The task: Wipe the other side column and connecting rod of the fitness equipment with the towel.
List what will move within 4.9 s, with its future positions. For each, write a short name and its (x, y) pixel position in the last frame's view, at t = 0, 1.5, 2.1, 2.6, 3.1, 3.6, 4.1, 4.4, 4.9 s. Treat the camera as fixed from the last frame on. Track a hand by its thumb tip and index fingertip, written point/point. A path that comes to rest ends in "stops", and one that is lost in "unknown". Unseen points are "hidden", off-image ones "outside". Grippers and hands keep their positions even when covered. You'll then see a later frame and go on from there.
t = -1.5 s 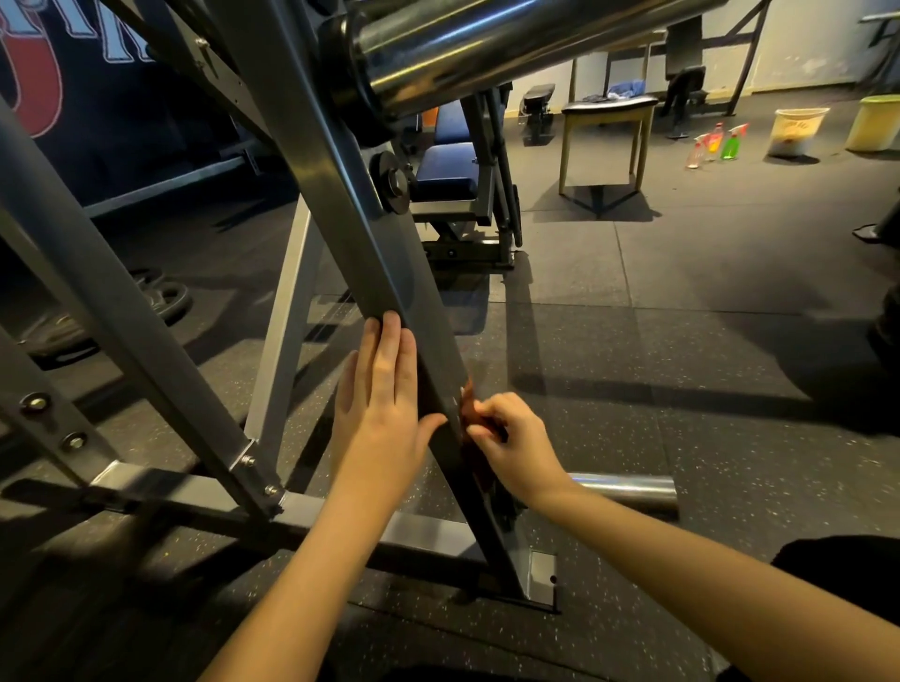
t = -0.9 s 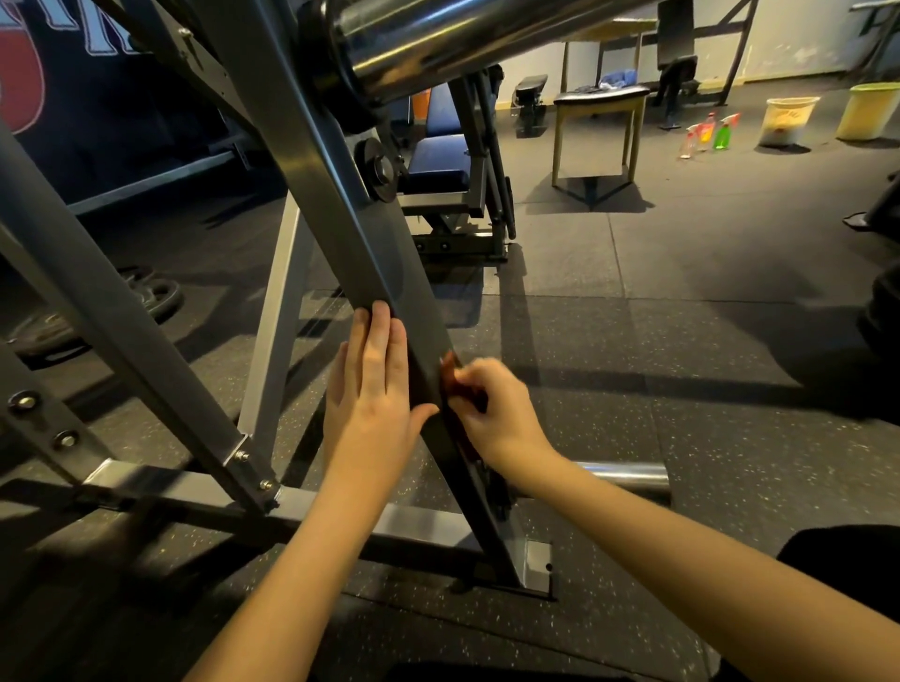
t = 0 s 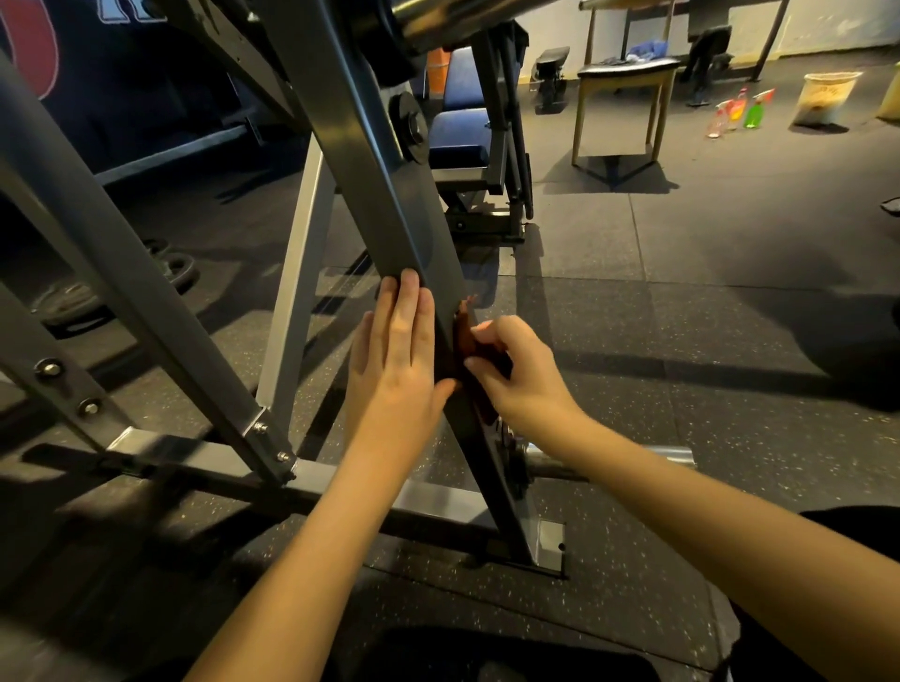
reddish-brown towel: (468, 342) (570, 450) (587, 440) (561, 442) (591, 438) (577, 436) (643, 468) (632, 442) (607, 437)
left hand: (446, 384)/(414, 285) (522, 464)/(531, 407) (500, 449)/(532, 409) (501, 454)/(531, 410) (500, 450)/(532, 409) (505, 450)/(533, 410) (500, 450)/(529, 410) (495, 451)/(527, 410) (556, 481)/(554, 422)
right hand: (470, 364)/(469, 345) (581, 473)/(584, 443) (593, 469)/(595, 441) (564, 480)/(564, 457) (593, 439)/(595, 446) (570, 466)/(568, 449) (571, 444)/(571, 449) (634, 470)/(633, 456) (597, 466)/(595, 445)

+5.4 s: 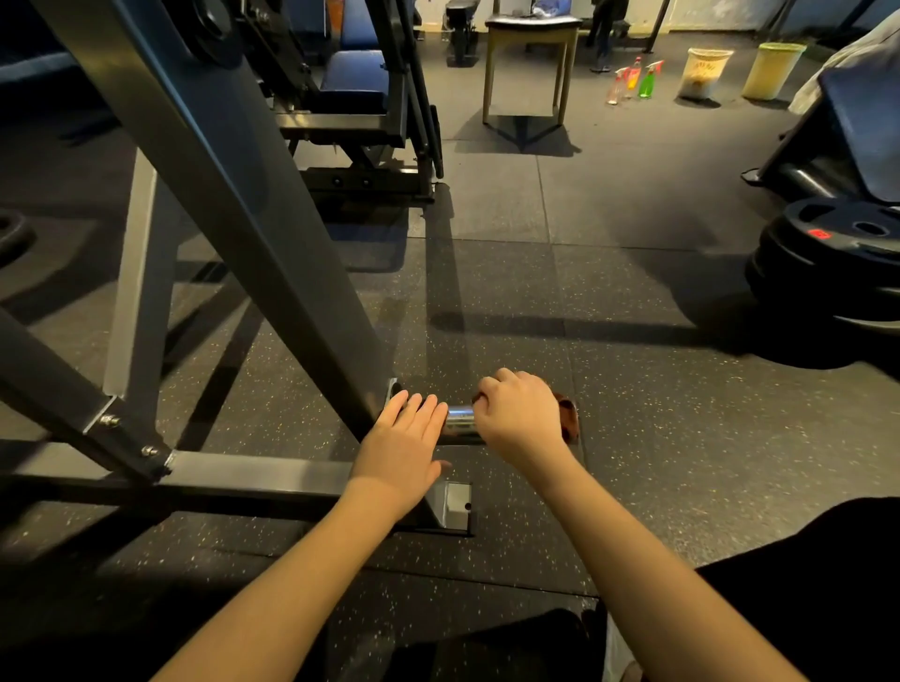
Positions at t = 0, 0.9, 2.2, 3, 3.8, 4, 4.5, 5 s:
reddish-brown towel: (562, 416) (537, 393) (431, 434) (200, 241) outside outside outside hidden
left hand: (453, 448)/(449, 386) (459, 452)/(446, 389) (379, 443)/(371, 386) (196, 216)/(157, 165) outside outside outside unknown
right hand: (479, 391)/(485, 396) (539, 399)/(541, 396) (430, 441)/(437, 407) (273, 221)/(234, 165) outside outside outside unknown

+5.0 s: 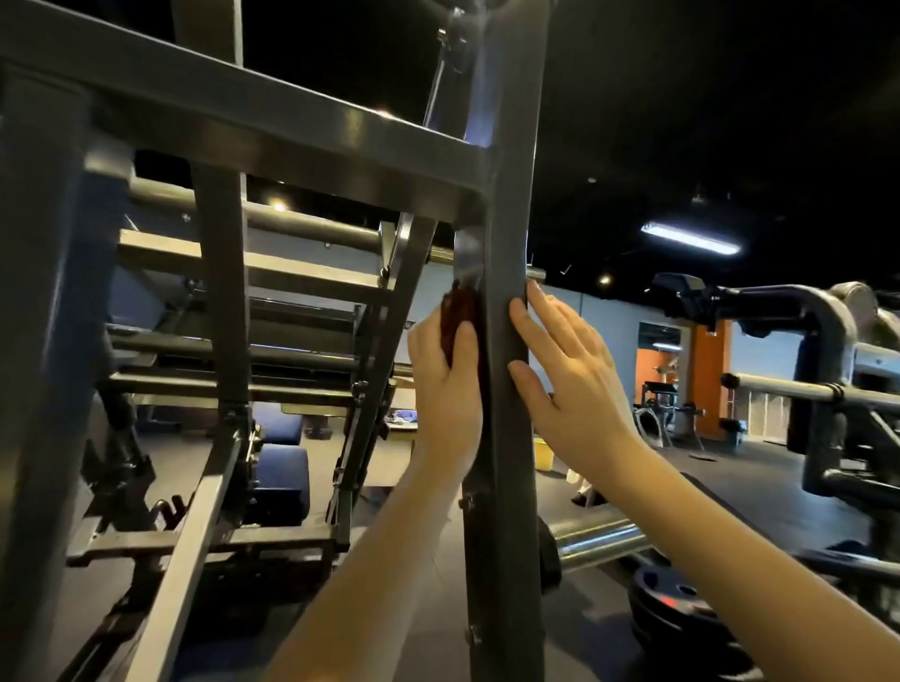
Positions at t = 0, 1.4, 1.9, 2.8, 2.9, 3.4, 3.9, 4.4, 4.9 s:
reddish-brown towel: (460, 312) (466, 243) (467, 260) (468, 306) (465, 371) (468, 380) (471, 407) (475, 361) (471, 393)
left hand: (465, 319)/(466, 301) (466, 249)/(471, 240) (479, 268)/(487, 256) (481, 317)/(486, 294) (486, 384)/(482, 366) (495, 395)/(486, 376) (494, 426)/(484, 403) (499, 381)/(496, 355) (487, 406)/(479, 362)
right hand: (516, 356)/(517, 300) (512, 365)/(515, 299) (511, 366)/(515, 296) (512, 361)/(516, 297) (510, 361)/(517, 299) (510, 362)/(516, 298) (512, 361)/(515, 301) (510, 365)/(515, 301) (509, 375)/(518, 310)

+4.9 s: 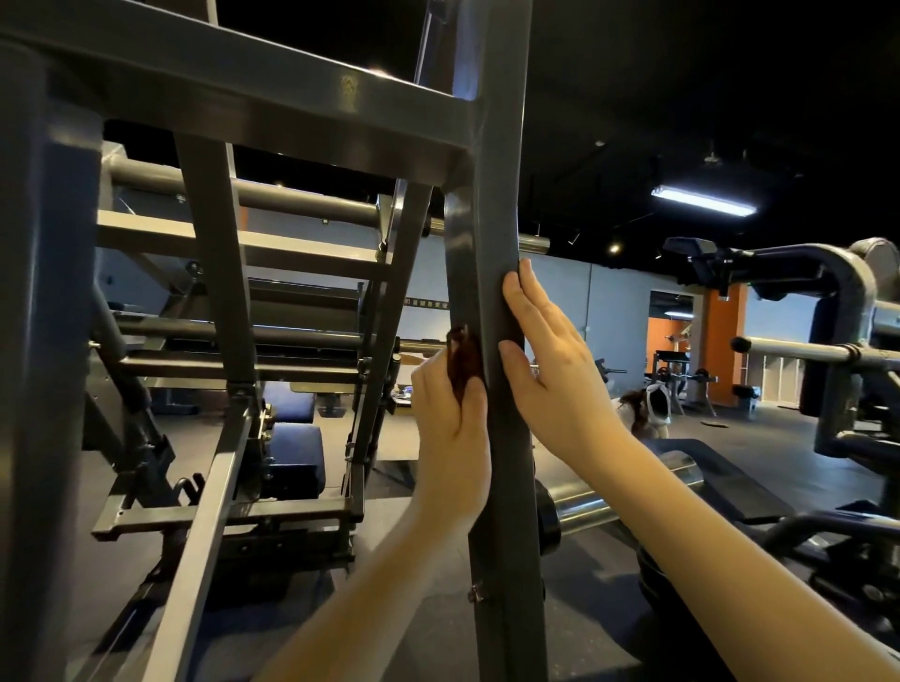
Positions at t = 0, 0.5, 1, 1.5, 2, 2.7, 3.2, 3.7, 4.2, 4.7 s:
reddish-brown towel: (464, 360) (462, 385) (459, 434) (468, 618) outside outside outside outside stops
left hand: (480, 373)/(472, 328) (479, 391)/(471, 356) (460, 449)/(460, 419) (478, 619)/(473, 597) outside/(492, 674) outside outside outside outside outside
right hand: (502, 341)/(509, 273) (506, 396)/(507, 329) (517, 506)/(509, 436) outside/(519, 632) outside/(523, 642) outside/(529, 679) outside/(527, 678) outside/(528, 675) stops

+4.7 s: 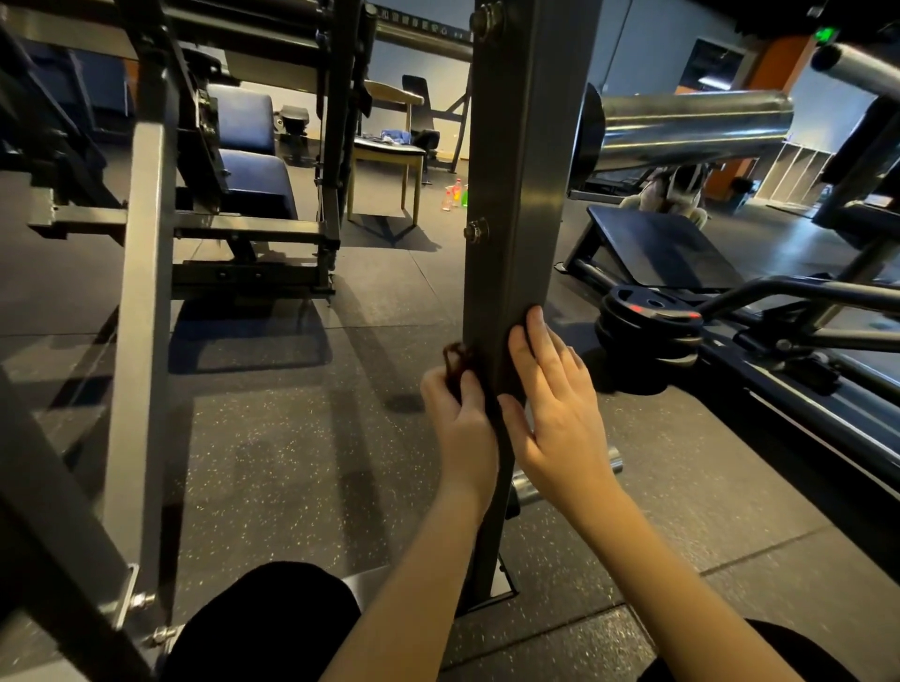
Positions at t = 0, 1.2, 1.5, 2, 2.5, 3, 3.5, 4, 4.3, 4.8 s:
reddish-brown towel: (457, 367) (460, 355) (451, 401) (454, 423) (456, 433) (453, 433) (463, 449) (458, 441) (458, 400) (457, 416)
left hand: (475, 367)/(474, 362) (476, 356)/(476, 353) (464, 392)/(464, 392) (463, 427)/(459, 426) (458, 431)/(461, 425) (462, 432)/(459, 425) (465, 448)/(466, 442) (465, 445)/(465, 431) (474, 400)/(469, 385) (469, 426)/(464, 410)
right hand: (501, 391)/(519, 320) (506, 412)/(518, 333) (507, 416)/(519, 334) (506, 421)/(516, 334) stops

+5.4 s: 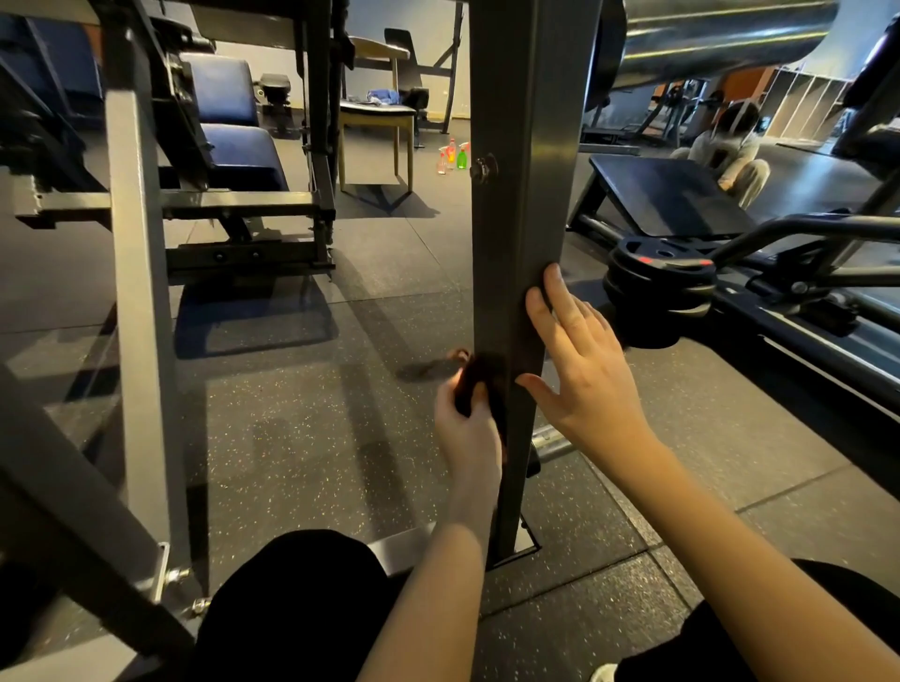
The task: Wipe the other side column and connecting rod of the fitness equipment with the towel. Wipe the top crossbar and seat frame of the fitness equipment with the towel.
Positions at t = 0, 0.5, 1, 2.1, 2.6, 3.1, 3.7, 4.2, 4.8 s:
right hand: (523, 381)/(529, 286) (524, 381)/(531, 288) (522, 384)/(530, 289) outside unknown

